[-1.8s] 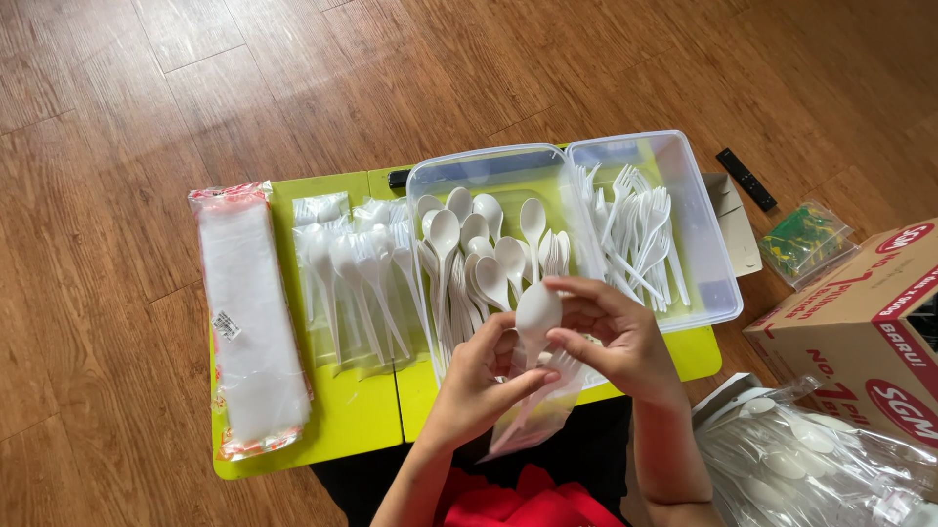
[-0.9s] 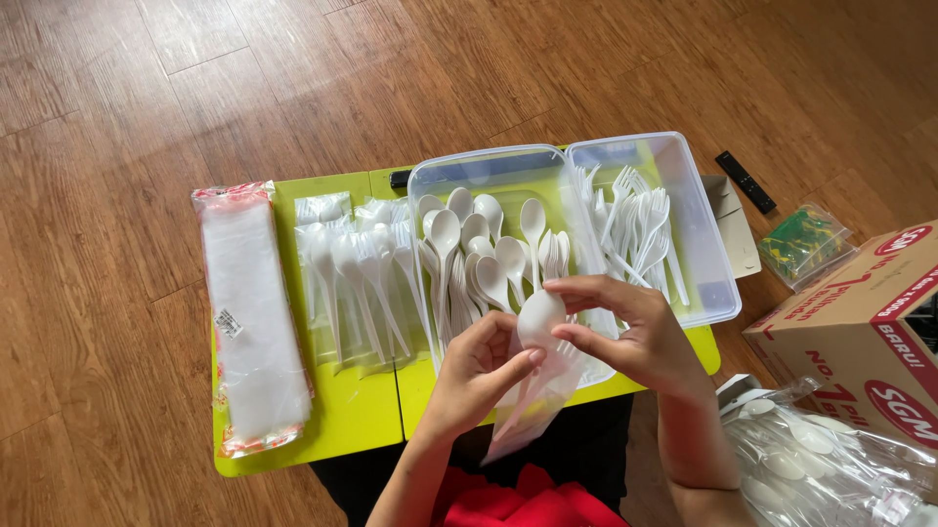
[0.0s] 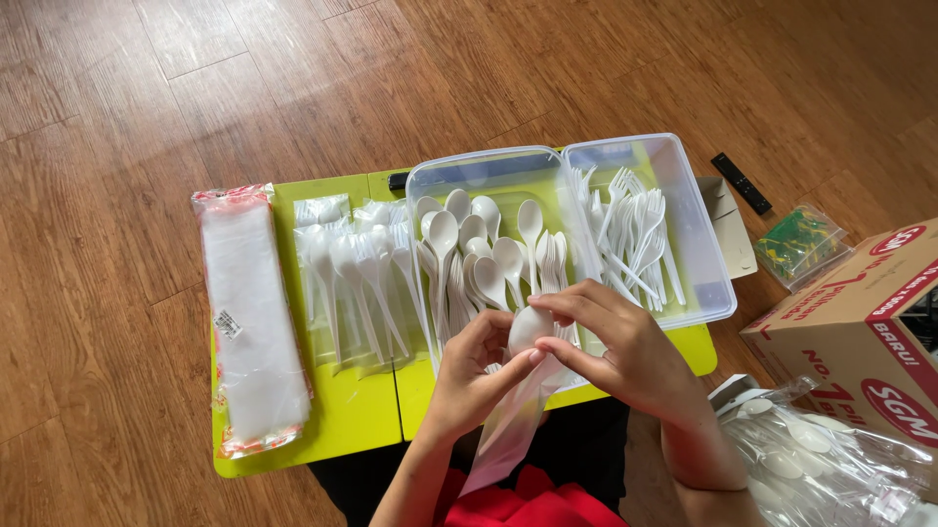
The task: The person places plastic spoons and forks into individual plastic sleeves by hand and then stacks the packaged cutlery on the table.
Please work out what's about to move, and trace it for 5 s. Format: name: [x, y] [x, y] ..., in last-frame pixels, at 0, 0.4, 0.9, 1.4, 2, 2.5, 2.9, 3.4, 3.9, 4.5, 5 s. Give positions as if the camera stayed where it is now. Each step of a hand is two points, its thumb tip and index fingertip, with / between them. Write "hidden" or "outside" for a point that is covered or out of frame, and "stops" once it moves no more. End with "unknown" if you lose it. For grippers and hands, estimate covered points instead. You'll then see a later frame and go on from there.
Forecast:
clear plastic sleeve: [511, 425] [508, 422] [501, 412] [505, 407] [555, 385] [553, 397] [523, 382] [536, 349] [564, 348] [615, 317] [606, 323]
white plastic spoon: [523, 366] [520, 367] [514, 376] [514, 376] [536, 400] [528, 401] [510, 405] [527, 393] [545, 386] [580, 363] [576, 371]
white plastic fork: hidden hidden hidden hidden hidden hidden [549, 412] [565, 397] [583, 387] [622, 361] [617, 361]
left hand: [540, 353]/[526, 339] [538, 351]/[525, 335] [540, 351]/[529, 326] [542, 353]/[528, 323] [555, 427]/[557, 351] [547, 415]/[541, 396] [526, 409]/[504, 375] [546, 407]/[528, 378] [554, 398]/[542, 371] [560, 398]/[564, 377] [570, 411]/[564, 387]
right hand: [540, 342]/[533, 305] [539, 343]/[533, 302] [538, 341]/[540, 329] [546, 350]/[523, 299] [590, 382]/[589, 330] [629, 444]/[660, 322] [538, 434]/[538, 399] [560, 402]/[566, 389] [558, 392]/[567, 390] [596, 368]/[612, 341] [597, 365]/[612, 340]

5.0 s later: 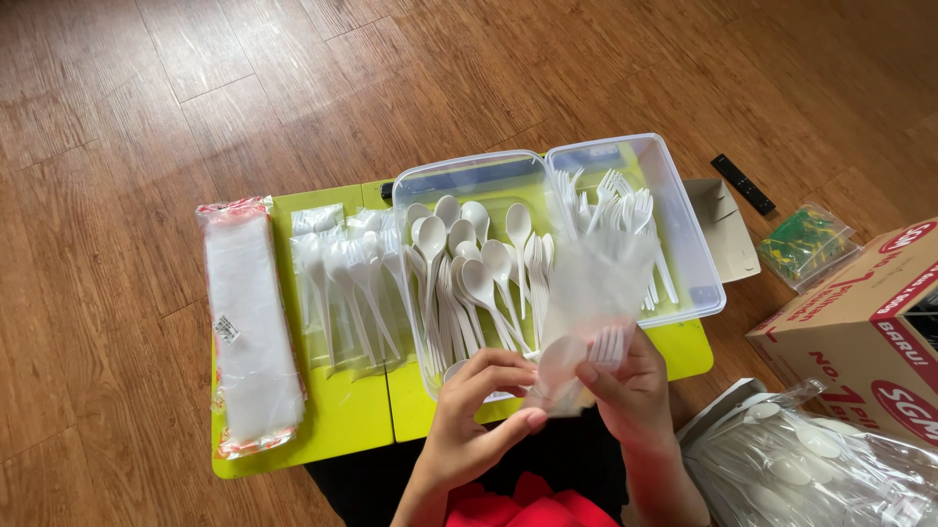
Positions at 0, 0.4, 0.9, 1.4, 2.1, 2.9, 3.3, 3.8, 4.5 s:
clear plastic sleeve: [589, 325] [575, 335] [558, 356] [533, 390] [524, 347] [535, 392] [540, 407] [522, 402] [358, 298]
white plastic spoon: [560, 373] [553, 371] [535, 381] [521, 431] [509, 403] [519, 403] [522, 412] [508, 406] [340, 300]
white plastic fork: [601, 363] [590, 379] [574, 402] [556, 427] [542, 397] [555, 398] [563, 404] [543, 401] [372, 289]
left hand: [543, 410]/[538, 387] [536, 413]/[528, 373] [536, 392]/[522, 386] [510, 374]/[476, 366] [515, 391]/[515, 367] [521, 411]/[516, 392] [526, 424]/[517, 414] [501, 416]/[499, 411] [342, 305]/[323, 286]
right hand: [580, 367]/[596, 342] [593, 361]/[592, 379] [554, 392]/[553, 391] [564, 364]/[560, 338] [531, 400]/[536, 370] [544, 402]/[554, 399] [554, 410]/[559, 404] [554, 376]/[561, 368] [513, 327]/[511, 316]

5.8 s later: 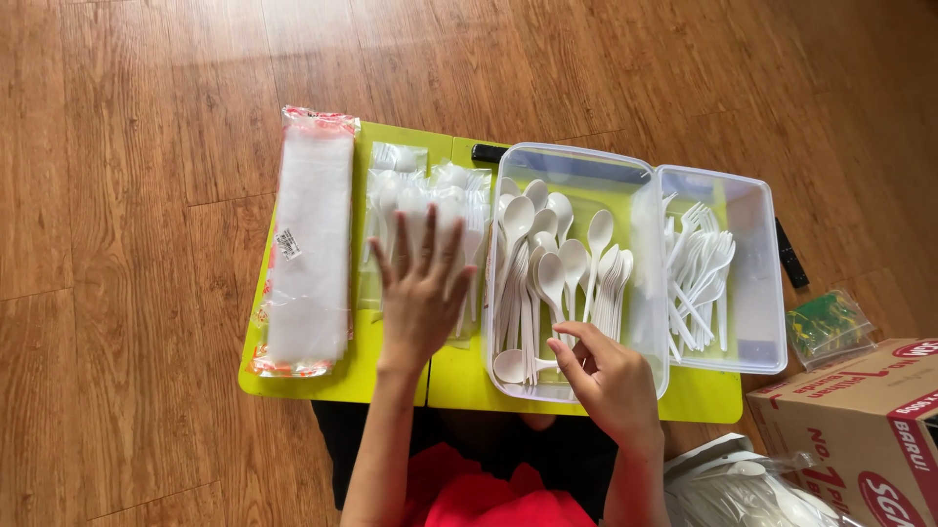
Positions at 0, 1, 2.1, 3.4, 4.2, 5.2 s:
clear plastic sleeve: hidden hidden [284, 348] [424, 443] [582, 414] [567, 370]
left hand: [476, 266]/[457, 218] [289, 333]/[256, 310] [287, 347]/[287, 377] [398, 511]/[361, 377] [581, 482]/[581, 348] [564, 323]/[601, 317]
right hand: [554, 348]/[556, 336] [334, 394]/[320, 379] [333, 400]/[316, 365] [383, 438]/[387, 434] [549, 459]/[523, 403] [665, 291]/[675, 255]

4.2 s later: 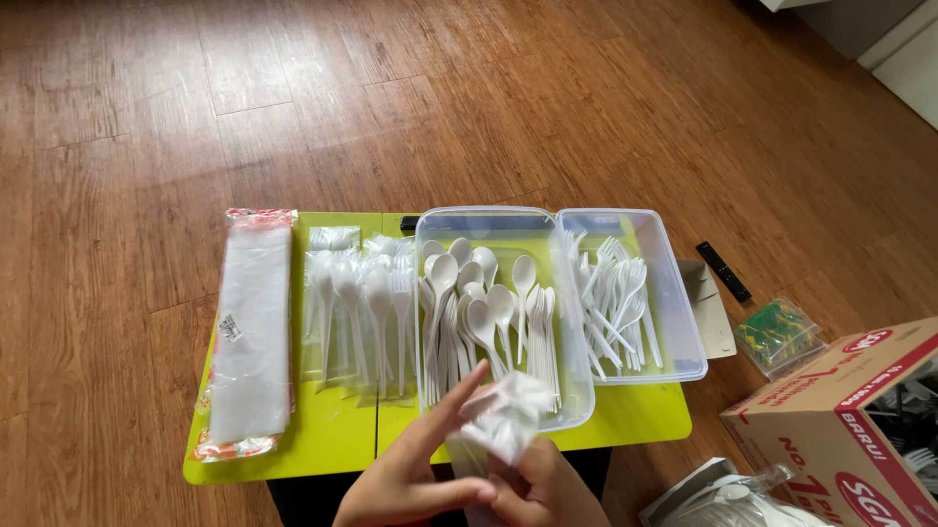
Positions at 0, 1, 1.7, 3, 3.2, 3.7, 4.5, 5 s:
clear plastic sleeve: [498, 432] [486, 395] [487, 407] [488, 405] [491, 409] [496, 412] stops
white plastic fork: hidden hidden [609, 287] [637, 273] [703, 340] [622, 365] [607, 359] [631, 387]
left hand: [493, 493]/[484, 368] [473, 350]/[514, 342] [487, 364]/[513, 362] [497, 370]/[497, 350] [510, 377]/[504, 353] [518, 394]/[517, 374] [531, 416]/[515, 373] [529, 414]/[512, 362]
right hand: [477, 483]/[451, 434] [586, 314]/[591, 281] [598, 321]/[615, 281] [647, 303]/[650, 292] [642, 340]/[651, 334] [580, 376]/[592, 363] [565, 379]/[575, 363] [572, 394]/[590, 382]

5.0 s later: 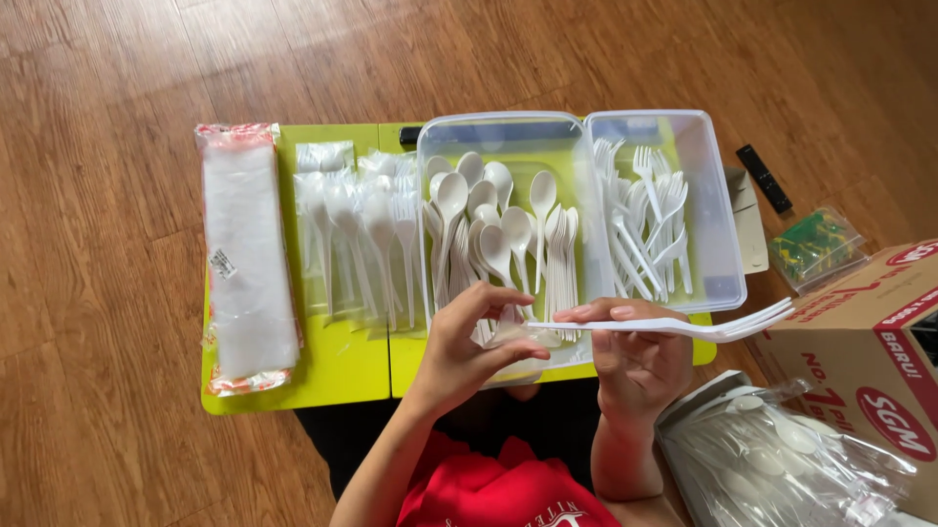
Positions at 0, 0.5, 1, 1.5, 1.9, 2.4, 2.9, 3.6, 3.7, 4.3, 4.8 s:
white plastic fork: [667, 325] [636, 309] [557, 287] [544, 297] [541, 295] [549, 289] [566, 296] [561, 280] [561, 281] [555, 280] [570, 285]
white plastic spoon: [525, 256] [525, 256] [525, 256] [525, 256] [526, 251] [685, 260] [644, 270] [625, 267] [626, 271] [648, 273] [625, 267]
left hand: [547, 351]/[529, 296] [548, 352]/[531, 295] [540, 339]/[524, 306] [531, 334]/[525, 314] [532, 330]/[524, 314] [527, 323]/[524, 308] [529, 324]/[531, 311] [534, 326]/[532, 309] [534, 325]/[529, 311] [541, 327]/[533, 304] [543, 331]/[534, 302]
right hand: [598, 333]/[618, 318] [567, 329]/[588, 310] [603, 302]/[549, 276] [510, 272]/[515, 297] [520, 310]/[514, 258] [690, 267]/[702, 249] [643, 270]/[630, 266] [619, 274]/[625, 249] [618, 276]/[622, 254] [663, 279]/[643, 259] [627, 277]/[608, 259]

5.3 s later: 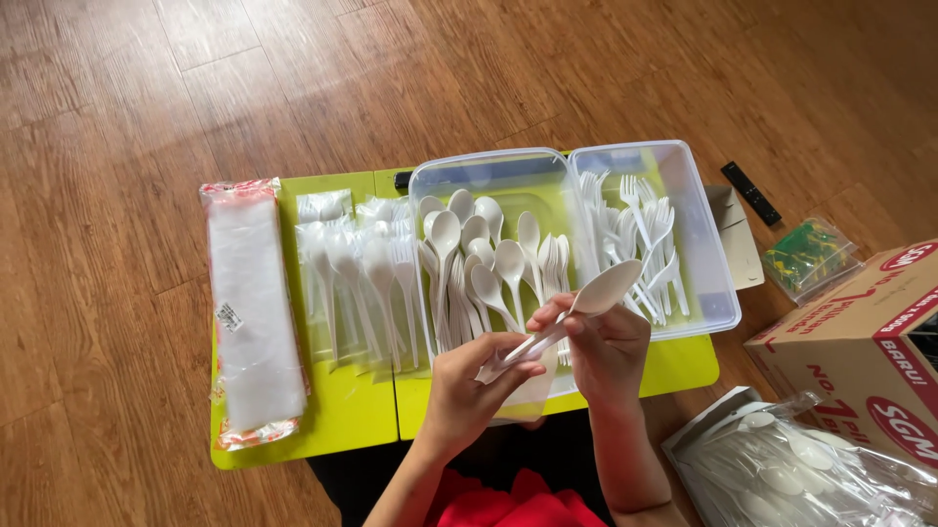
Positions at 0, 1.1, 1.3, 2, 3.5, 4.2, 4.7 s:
clear plastic sleeve: [520, 384] [523, 430] [527, 446] [533, 461] [528, 404] [548, 417] [598, 436]
white plastic fork: [542, 343] [553, 387] [563, 394] [567, 398] [536, 404] [546, 426] [580, 448]
white plastic spoon: [569, 315] [538, 345] [547, 362] [561, 376] [524, 407] [537, 427] [570, 449]
left hand: [542, 370]/[528, 349] [518, 429]/[544, 361] [543, 408]/[553, 401] [549, 411]/[573, 400] [550, 419]/[545, 370] [554, 456]/[550, 383] [565, 466]/[571, 426]
right hand: [570, 322]/[560, 301] [539, 348]/[569, 251] [551, 358]/[576, 274] [579, 363]/[581, 294] [552, 411]/[539, 380] [576, 440]/[565, 431] [636, 468]/[640, 458]

